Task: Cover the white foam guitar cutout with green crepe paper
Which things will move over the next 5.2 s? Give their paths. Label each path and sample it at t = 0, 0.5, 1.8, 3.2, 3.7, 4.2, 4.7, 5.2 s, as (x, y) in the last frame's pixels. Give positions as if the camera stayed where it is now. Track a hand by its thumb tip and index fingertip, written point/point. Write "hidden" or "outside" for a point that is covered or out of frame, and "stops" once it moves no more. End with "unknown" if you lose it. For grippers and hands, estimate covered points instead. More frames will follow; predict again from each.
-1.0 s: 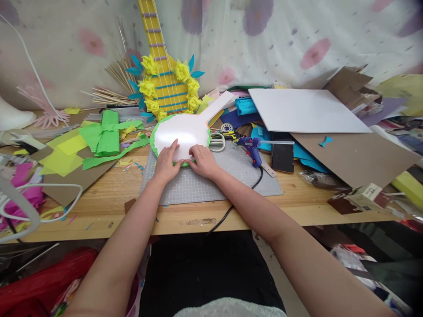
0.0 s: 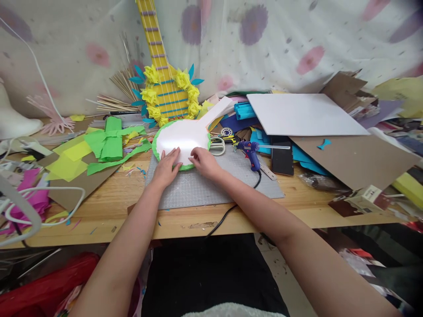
blue hot glue gun: (250, 151) (250, 151) (205, 149) (199, 148) (207, 147) (255, 144) (249, 148) (248, 150)
left hand: (180, 162)/(181, 148) (177, 170)/(185, 163) (179, 166)/(180, 164) (178, 166)/(176, 157) (181, 166)/(174, 150) (182, 167)/(172, 146) (182, 167)/(173, 148) (182, 165)/(175, 148)
right hand: (190, 158)/(191, 157) (255, 162)/(260, 158) (199, 158)/(206, 158) (194, 158)/(203, 159) (201, 152)/(205, 154) (244, 144)/(245, 149) (246, 151)/(258, 150) (187, 163)/(193, 145)

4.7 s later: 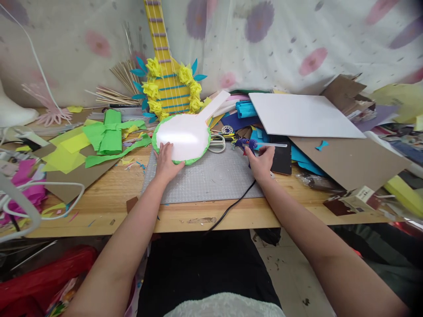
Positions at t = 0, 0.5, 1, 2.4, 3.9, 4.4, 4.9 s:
white foam guitar cutout with green paper edge: (185, 135) (186, 133) (185, 134) (185, 133) (175, 138) stops
blue hot glue gun: (250, 146) (249, 148) (249, 148) (249, 148) (249, 148) (248, 147) (202, 143)
left hand: (182, 163)/(174, 144) (183, 161)/(176, 144) (185, 161)/(175, 143) (184, 154)/(179, 145) (184, 159)/(179, 149) (181, 157)/(183, 151) (182, 166)/(177, 145)
right hand: (246, 149)/(258, 149) (188, 159)/(194, 142) (186, 156)/(191, 141) (202, 142)/(208, 136) (242, 163)/(255, 164) (242, 151)/(246, 152) (196, 150)/(203, 153)

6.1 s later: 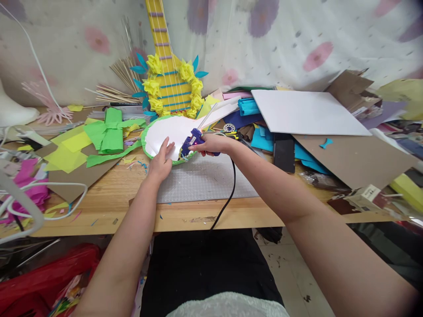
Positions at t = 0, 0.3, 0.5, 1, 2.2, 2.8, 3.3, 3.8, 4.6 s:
white foam guitar cutout with green paper edge: (174, 136) (175, 136) (175, 136) (176, 136) (183, 135) stops
blue hot glue gun: (194, 141) (198, 140) (201, 139) (205, 137) (251, 144) stops
left hand: (168, 160)/(169, 137) (168, 160)/(170, 137) (168, 160)/(170, 137) (170, 159)/(170, 138) (179, 162)/(180, 136) (192, 158)/(181, 138) (193, 157)/(183, 139) (190, 156)/(185, 141) (184, 148)/(182, 139)
right hand: (187, 151)/(200, 151) (193, 148)/(205, 150) (196, 148)/(207, 150) (200, 146)/(210, 147) (243, 147)/(247, 150) (214, 158)/(222, 149) (189, 158)/(201, 132) unknown

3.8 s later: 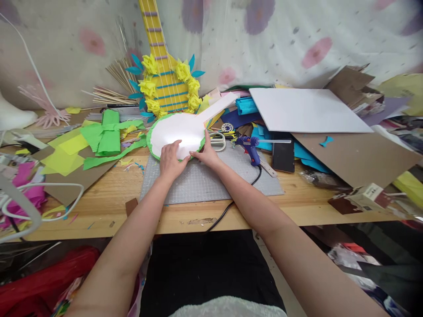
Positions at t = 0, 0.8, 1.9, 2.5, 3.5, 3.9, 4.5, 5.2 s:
left hand: (188, 156)/(182, 141) (181, 149)/(179, 140) (185, 156)/(180, 152) (176, 148)/(177, 154) (167, 145)/(170, 148) (153, 142)/(156, 152) (154, 147)/(159, 152) (158, 146)/(162, 157)

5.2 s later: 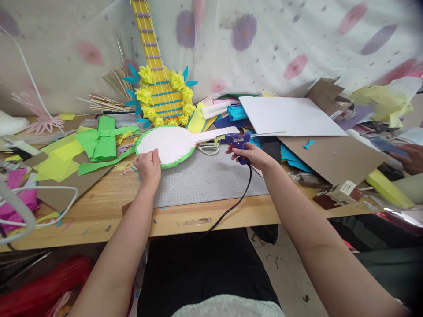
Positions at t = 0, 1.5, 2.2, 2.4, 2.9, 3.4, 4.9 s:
blue hot glue gun: (238, 143) (189, 143) (194, 139) (194, 139) (229, 139) (245, 148) (246, 152)
left hand: (155, 151)/(158, 162) (175, 167)/(170, 151) (175, 168)/(170, 151) (175, 167)/(171, 152) (177, 164)/(171, 151) (180, 163)/(174, 149) (179, 160)/(175, 146)
right hand: (231, 149)/(229, 149) (184, 153)/(198, 153) (190, 150)/(203, 147) (190, 150)/(203, 147) (221, 142)/(223, 148) (237, 151)/(245, 151) (180, 157)/(191, 154)

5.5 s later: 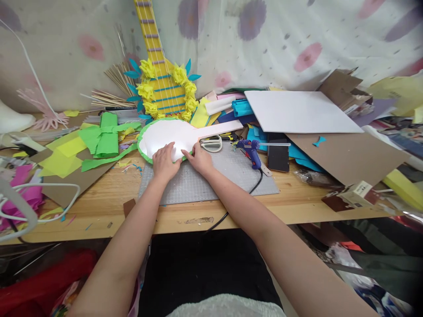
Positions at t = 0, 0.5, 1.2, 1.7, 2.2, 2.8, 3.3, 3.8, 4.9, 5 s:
white foam guitar cutout with green paper edge: (173, 140) (172, 139) (172, 139) (172, 139) (166, 144) stops
blue hot glue gun: (251, 150) (251, 150) (251, 150) (251, 150) (251, 150) (251, 150) (253, 150) (259, 139) (215, 141) (213, 139)
left hand: (179, 158)/(175, 143) (178, 157)/(177, 143) (178, 159)/(174, 143) (177, 156)/(175, 142) (161, 149)/(164, 146) (184, 155)/(183, 155) (183, 154)/(183, 155) (187, 155)/(183, 154) (171, 149)/(171, 144) (167, 147)/(169, 147)
right hand: (182, 150)/(191, 151) (180, 153)/(190, 151) (178, 152)/(190, 152) (180, 153)/(190, 154) (195, 146)/(196, 152) (242, 164)/(254, 165) (251, 158)/(260, 155) (250, 149)/(255, 146) (208, 143)/(213, 153) (206, 140)/(213, 150)

